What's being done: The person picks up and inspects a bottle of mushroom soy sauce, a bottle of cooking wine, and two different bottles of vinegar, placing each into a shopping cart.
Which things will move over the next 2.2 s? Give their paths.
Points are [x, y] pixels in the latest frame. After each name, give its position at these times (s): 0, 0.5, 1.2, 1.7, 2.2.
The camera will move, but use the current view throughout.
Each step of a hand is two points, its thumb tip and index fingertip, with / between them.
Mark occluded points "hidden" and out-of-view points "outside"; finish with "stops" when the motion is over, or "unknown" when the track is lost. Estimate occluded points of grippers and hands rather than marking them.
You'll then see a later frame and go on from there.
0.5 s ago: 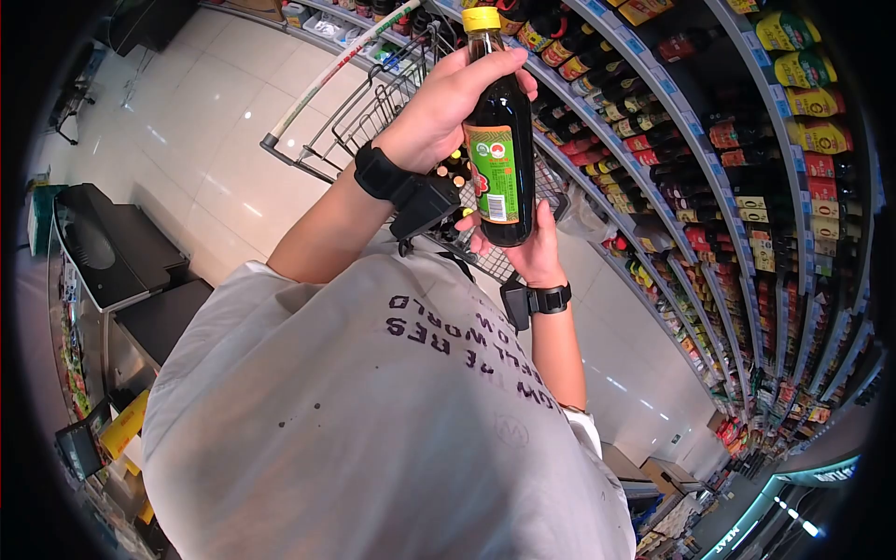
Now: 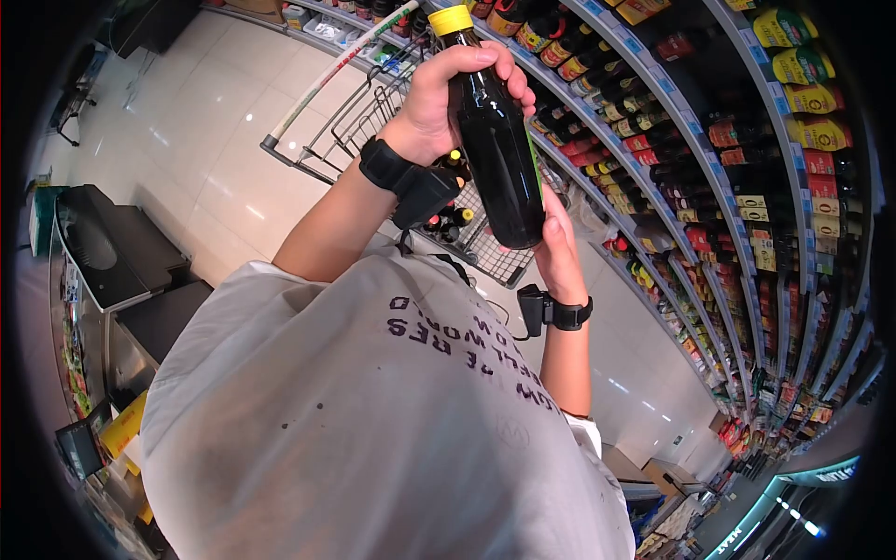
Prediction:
dark vinegar bottle with yellow cap and green label: [493, 136] [493, 134] [547, 160] [544, 179] [519, 190]
left hand: [482, 48]/[500, 73] [485, 46]/[493, 67] [505, 87]/[519, 60] [529, 148]/[538, 134] [524, 194]/[523, 181]
right hand: [548, 215]/[516, 178] [509, 218]/[534, 165] [542, 233]/[584, 192] [529, 219]/[558, 190] [510, 195]/[515, 189]

